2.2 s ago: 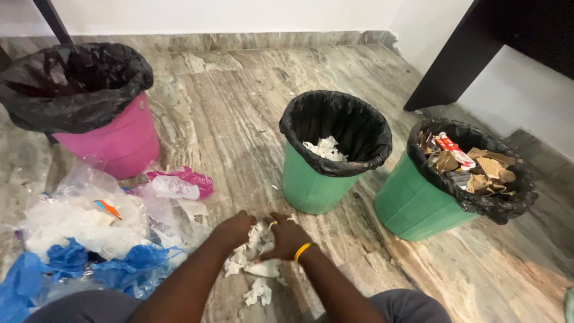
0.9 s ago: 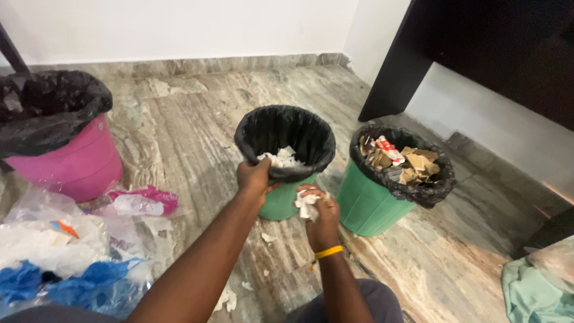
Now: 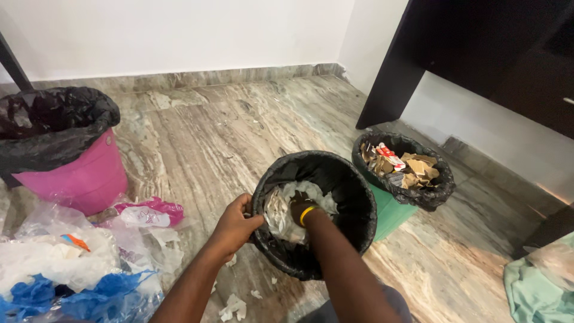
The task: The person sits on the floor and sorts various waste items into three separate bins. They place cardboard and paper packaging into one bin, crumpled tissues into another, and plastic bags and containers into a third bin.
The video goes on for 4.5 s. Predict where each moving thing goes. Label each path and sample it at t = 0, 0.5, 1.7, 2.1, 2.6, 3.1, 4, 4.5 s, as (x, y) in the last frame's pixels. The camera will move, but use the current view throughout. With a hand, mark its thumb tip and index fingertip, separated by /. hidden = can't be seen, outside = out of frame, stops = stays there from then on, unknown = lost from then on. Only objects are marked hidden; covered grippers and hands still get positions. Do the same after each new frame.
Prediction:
green bin with black liner: (314, 214) (299, 174) (291, 173) (291, 173) (296, 178) (314, 201) (286, 175) (295, 170)
wad of crumpled white tissues: (212, 268) (212, 268) (229, 248) (247, 234) (335, 187) hidden hidden hidden
left hand: (264, 217)/(263, 208) (266, 168)/(263, 166) (227, 254)/(225, 241) (234, 217)/(235, 227) (273, 177)/(274, 180) (266, 214)/(264, 208) (267, 170)/(265, 172) (201, 266)/(202, 233)
right hand: (298, 215)/(295, 214) (297, 170)/(292, 168) (222, 266)/(226, 235) (249, 238)/(244, 225) (335, 189)/(343, 180) (307, 187)/(305, 185) (294, 193)/(291, 188) (254, 240)/(249, 229)

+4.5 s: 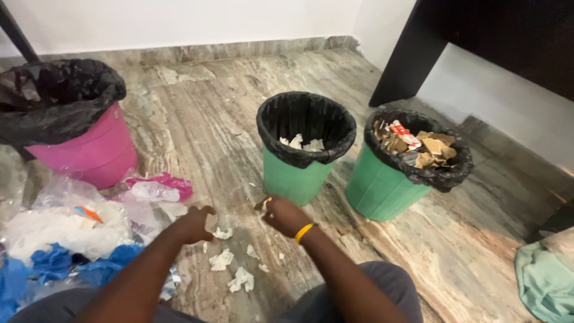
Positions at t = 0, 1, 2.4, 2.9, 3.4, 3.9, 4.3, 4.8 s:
green bin with black liner: (303, 149) (303, 149) (329, 193) (292, 159) (299, 155) stops
torn white tissue scraps: (241, 280) (241, 280) (241, 280) (241, 280) (241, 280) (252, 257) (252, 255) (251, 260)
left hand: (211, 242)/(212, 211) (217, 220)/(216, 220) (279, 191)/(273, 179) (265, 142)/(262, 145) (235, 278)/(239, 236) (243, 278)/(250, 240) (241, 270)/(250, 242) (247, 270)/(240, 249)
right hand: (263, 218)/(258, 208) (218, 264)/(217, 260) (310, 180)/(310, 180) (291, 158)/(283, 151) (262, 247)/(257, 234) (290, 263)/(298, 248) (276, 252)/(277, 222) (259, 268)/(249, 250)

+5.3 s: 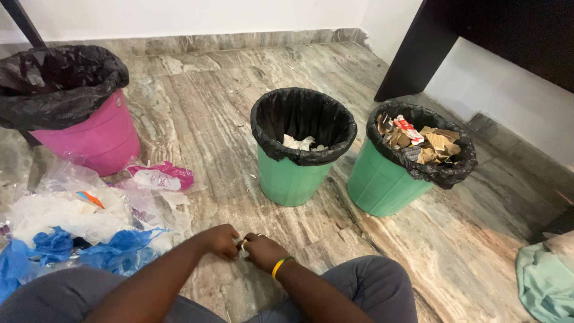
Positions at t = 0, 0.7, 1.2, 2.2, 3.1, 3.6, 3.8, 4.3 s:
green bin with black liner: (300, 146) (301, 143) (316, 165) (314, 137) (310, 140) stops
torn white tissue scraps: (242, 247) (283, 229) (312, 149) hidden hidden hidden hidden hidden
left hand: (236, 254)/(236, 241) (289, 141)/(282, 144) (281, 190)/(275, 184) (286, 132)/(281, 132) (245, 190)/(250, 184) (238, 199)/(242, 196) (240, 199)/(241, 195) (241, 206)/(237, 204)
right hand: (245, 261)/(240, 249) (276, 233)/(277, 222) (310, 153)/(309, 148) (290, 206)/(287, 202) (265, 224)/(264, 218) (273, 204)/(268, 195) (274, 210)/(271, 208) (276, 208)/(274, 202)

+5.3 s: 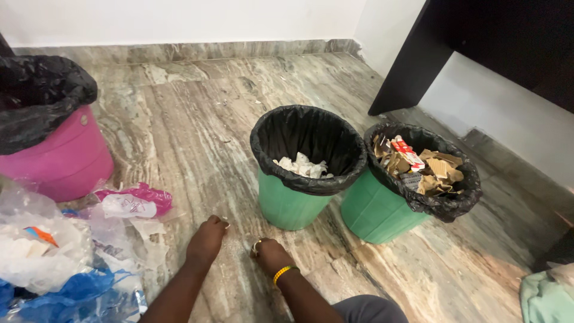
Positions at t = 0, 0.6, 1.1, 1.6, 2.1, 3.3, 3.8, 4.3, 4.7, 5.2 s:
green bin with black liner: (304, 166) (304, 166) (304, 166) (309, 161) (312, 139) (317, 133) stops
pink bin with black liner: (47, 127) (47, 127) (47, 127) (47, 127) (47, 127) (220, 173) (240, 201) (239, 196) (238, 202) (238, 202)
tiny white tissue bits: (224, 222) (269, 213) (313, 142) hidden hidden hidden hidden hidden hidden hidden
left hand: (224, 231)/(228, 227) (261, 210)/(266, 210) (276, 137)/(244, 146) (284, 146)/(271, 143) (166, 137)/(162, 133) (156, 194)/(154, 180) (185, 182)/(187, 182) (197, 188)/(196, 188) (178, 210)/(191, 208) (155, 213)/(162, 203)
right hand: (255, 257)/(255, 255) (270, 217)/(266, 201) (312, 144)/(314, 139) (324, 178)/(312, 166) (321, 148)/(316, 134) (271, 181)/(281, 181) (303, 170)/(300, 161) (312, 169)/(296, 168) (310, 172)/(315, 160) (111, 234)/(89, 241)

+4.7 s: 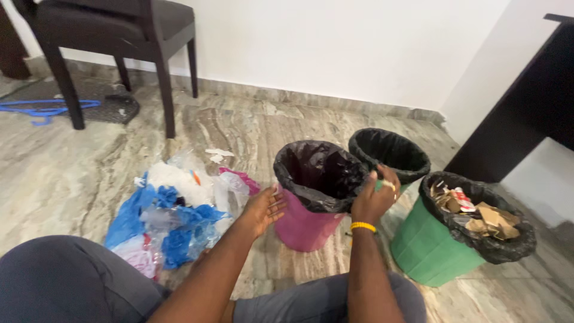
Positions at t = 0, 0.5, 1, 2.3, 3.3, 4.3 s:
green bin with black liner: (389, 161) (389, 161) (389, 161) (389, 161) (373, 159) (385, 162)
white tissue strips: (219, 154) (219, 154) (217, 155) (237, 118) (399, 155) hidden
left hand: (274, 188)/(280, 191) (262, 183)/(267, 179) (212, 153)/(208, 147) (234, 114)/(235, 110) (378, 181)/(383, 176) (164, 192)/(148, 169)
right hand: (373, 174)/(378, 168) (260, 167)/(252, 166) (234, 161)/(232, 154) (238, 120)/(240, 112) (406, 156)/(405, 152) (206, 206)/(180, 159)

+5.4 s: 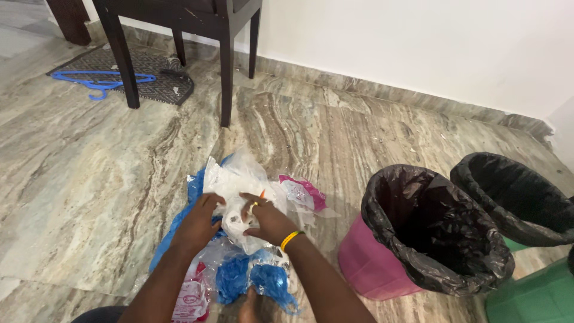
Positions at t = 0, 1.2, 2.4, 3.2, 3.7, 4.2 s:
pink bin with black liner: (425, 233) (425, 233) (425, 233) (434, 256) (460, 285) (467, 293)
bundle of white and clear plastic bags: (235, 199) (248, 194) (431, 148) (383, 260) hidden hidden
left hand: (221, 225)/(222, 204) (240, 190)/(244, 172) (422, 124)/(430, 116) (382, 194)/(387, 182) (410, 217)/(417, 200) (425, 225)/(434, 211)
right hand: (246, 235)/(244, 214) (252, 200)/(262, 170) (441, 180)/(479, 111) (387, 262)/(378, 235) (357, 258)/(356, 237) (357, 270)/(355, 250)

